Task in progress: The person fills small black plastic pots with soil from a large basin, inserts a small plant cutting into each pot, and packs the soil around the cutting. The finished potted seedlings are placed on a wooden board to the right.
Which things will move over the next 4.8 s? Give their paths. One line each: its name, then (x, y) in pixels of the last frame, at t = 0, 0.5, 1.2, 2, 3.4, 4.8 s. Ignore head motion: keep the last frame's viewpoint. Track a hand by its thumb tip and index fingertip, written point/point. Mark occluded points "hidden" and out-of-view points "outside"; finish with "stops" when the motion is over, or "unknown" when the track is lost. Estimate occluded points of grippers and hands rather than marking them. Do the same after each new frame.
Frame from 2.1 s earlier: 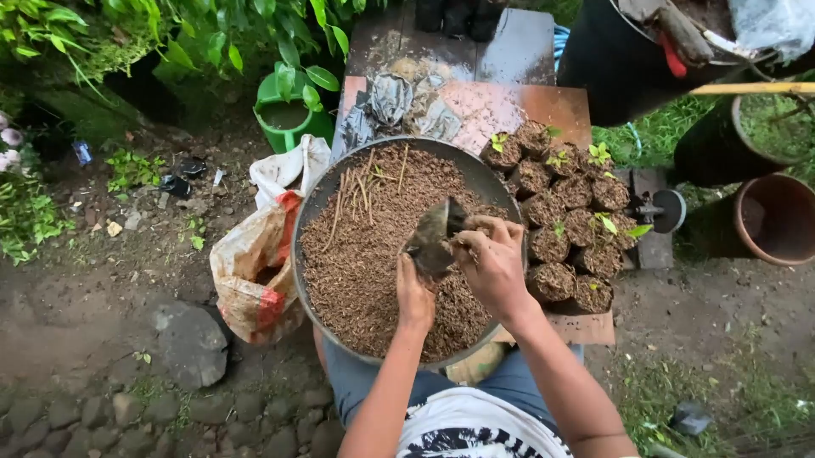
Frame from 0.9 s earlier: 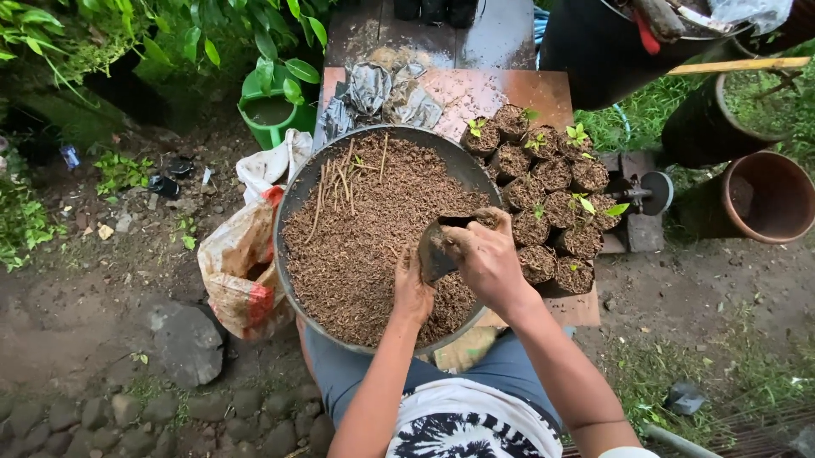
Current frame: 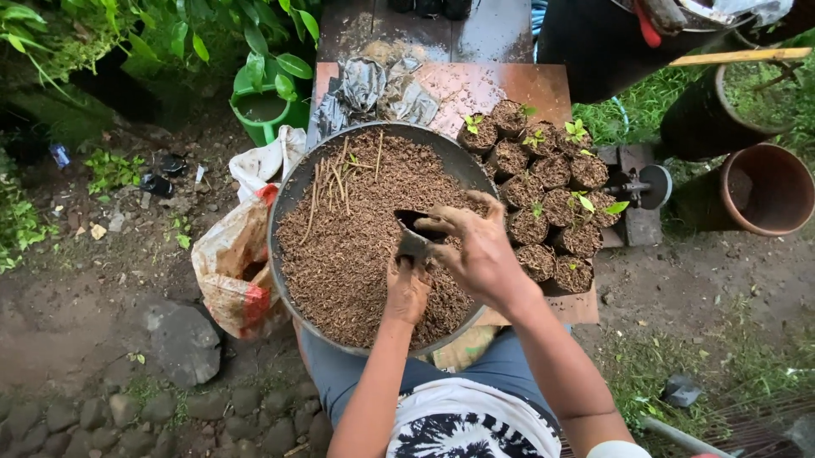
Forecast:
small black plastic pot: (416, 237) (420, 242) (394, 236) (399, 228) (413, 226) (419, 233)
left hand: (420, 261)/(414, 235) (407, 259)/(409, 238) (364, 248)/(379, 237) (366, 239)/(378, 216) (389, 242)/(404, 219) (385, 229)/(411, 225)
right hand: (421, 249)/(426, 211) (422, 273)/(426, 259) (430, 194)/(440, 191) (436, 247)/(445, 238) (436, 161)/(433, 147) (424, 212)/(418, 198)

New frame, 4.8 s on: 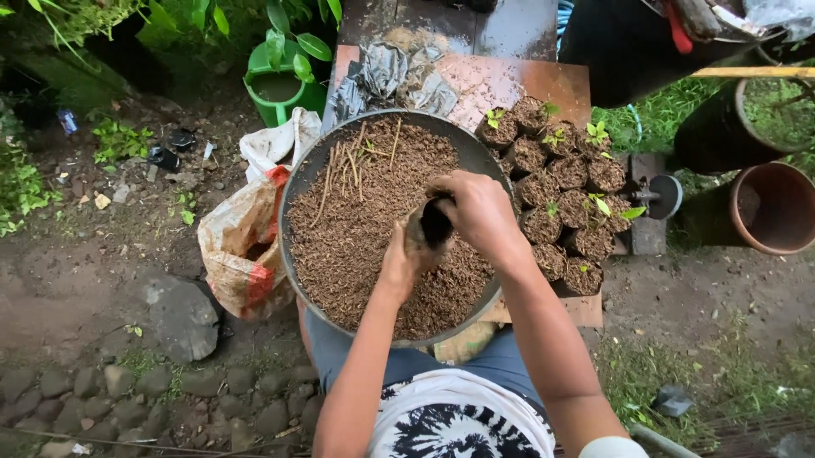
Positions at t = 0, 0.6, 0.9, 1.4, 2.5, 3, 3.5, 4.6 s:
small black plastic pot: (432, 225) (449, 198) (450, 186) (451, 190) (454, 197) (451, 193) stops
left hand: (398, 219)/(424, 217) (433, 191)/(426, 190) (435, 186)/(426, 183) (440, 196)/(432, 175) (432, 193)/(432, 184) (433, 194)/(431, 186) (428, 193)/(427, 193) (429, 194)/(424, 187)
right hand: (439, 205)/(434, 190) (452, 176)/(456, 163) (439, 257)/(456, 246) (432, 275)/(437, 259) (448, 242)/(469, 237) (474, 209)/(462, 210) (482, 138)/(480, 141) (491, 132)/(470, 133)

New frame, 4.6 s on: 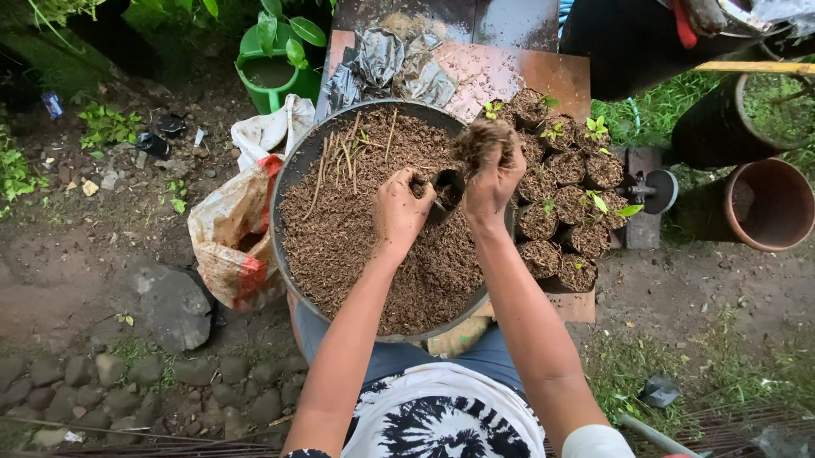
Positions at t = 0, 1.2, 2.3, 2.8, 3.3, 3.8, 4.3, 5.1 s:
left hand: (426, 190)/(422, 183) (450, 184)/(429, 180) (398, 203)/(404, 207) (393, 258)/(392, 239) (406, 274)/(406, 258) (355, 263)/(360, 248) (400, 261)/(404, 245) (387, 247)/(402, 240)
right hand: (493, 130)/(471, 130) (456, 196)/(464, 165) (487, 185)/(494, 177) (395, 257)/(395, 242) (414, 302)/(427, 263) (388, 286)/(381, 265) (426, 279)/(421, 266) (413, 266)/(419, 257)

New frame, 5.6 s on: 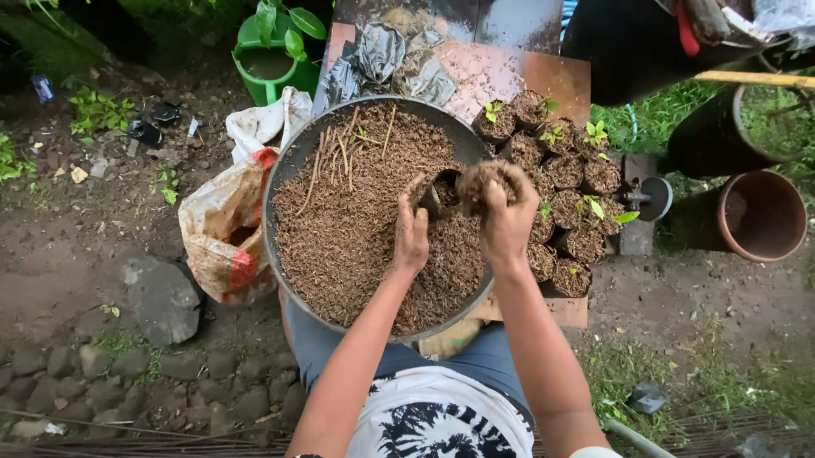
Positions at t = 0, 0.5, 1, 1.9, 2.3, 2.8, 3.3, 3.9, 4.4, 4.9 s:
left hand: (420, 211)/(414, 189) (435, 219)/(417, 192) (451, 214)/(419, 184) (444, 214)/(425, 189) (435, 209)/(419, 188) (429, 204)/(418, 184) (360, 202)/(379, 186) (404, 235)/(410, 224) (395, 236)/(406, 229) (414, 197)/(408, 184)
right hand: (491, 183)/(483, 173) (498, 128)/(474, 139) (510, 126)/(483, 133) (495, 135)/(483, 133) (504, 169)/(454, 144) (458, 197)/(451, 188) (418, 253)/(428, 240) (447, 254)/(459, 243) (404, 261)/(414, 259) (518, 134)/(503, 149)

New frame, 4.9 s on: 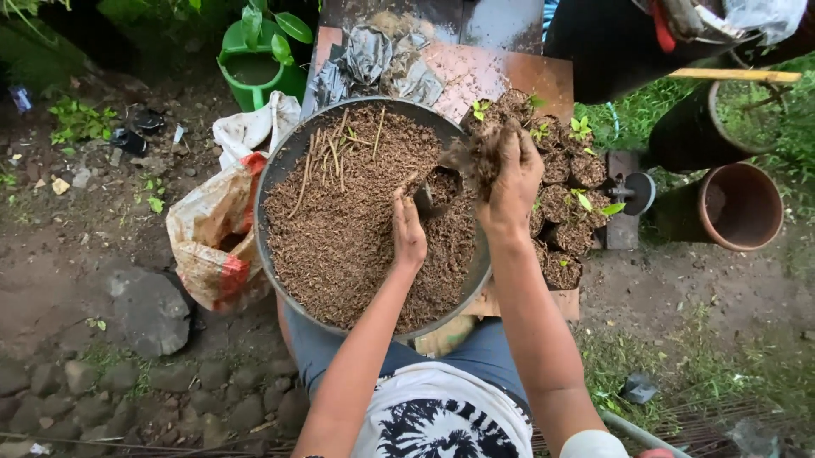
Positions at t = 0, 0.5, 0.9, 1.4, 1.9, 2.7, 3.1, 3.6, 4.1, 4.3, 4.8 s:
left hand: (406, 195)/(400, 184) (414, 200)/(410, 182) (413, 203)/(407, 182) (448, 208)/(416, 181) (453, 214)/(426, 176) (447, 208)/(421, 179) (448, 201)/(417, 174) (446, 210)/(420, 181) (411, 197)/(408, 183) (417, 198)/(417, 180) (450, 211)/(424, 172)
right hand: (507, 129)/(493, 144) (499, 122)/(500, 119) (500, 128)/(500, 115) (478, 152)/(460, 142) (431, 183)/(442, 143) (414, 153)/(404, 146) (466, 190)/(445, 176) (453, 243)/(459, 234) (457, 196)/(454, 170) (456, 181)/(454, 167) (447, 190)/(447, 185)

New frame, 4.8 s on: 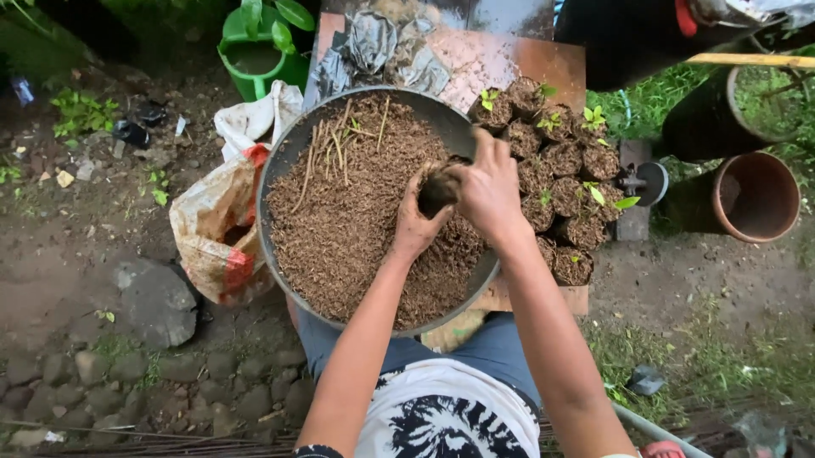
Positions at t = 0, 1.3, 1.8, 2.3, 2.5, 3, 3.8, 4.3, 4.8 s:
left hand: (453, 206)/(425, 166) (452, 206)/(427, 173) (449, 200)/(424, 166) (454, 208)/(422, 178) (456, 206)/(424, 175) (393, 154)/(401, 149) (326, 195)/(326, 192) (305, 208)/(308, 212) (311, 185)/(311, 189)
right hand: (449, 184)/(449, 180) (410, 136)/(418, 129) (357, 133)/(361, 125) (359, 101)/(365, 104) (368, 101)/(372, 104) (385, 103)/(391, 103) (360, 129)/(352, 125) (354, 123)/(359, 125) (376, 122)/(375, 120)

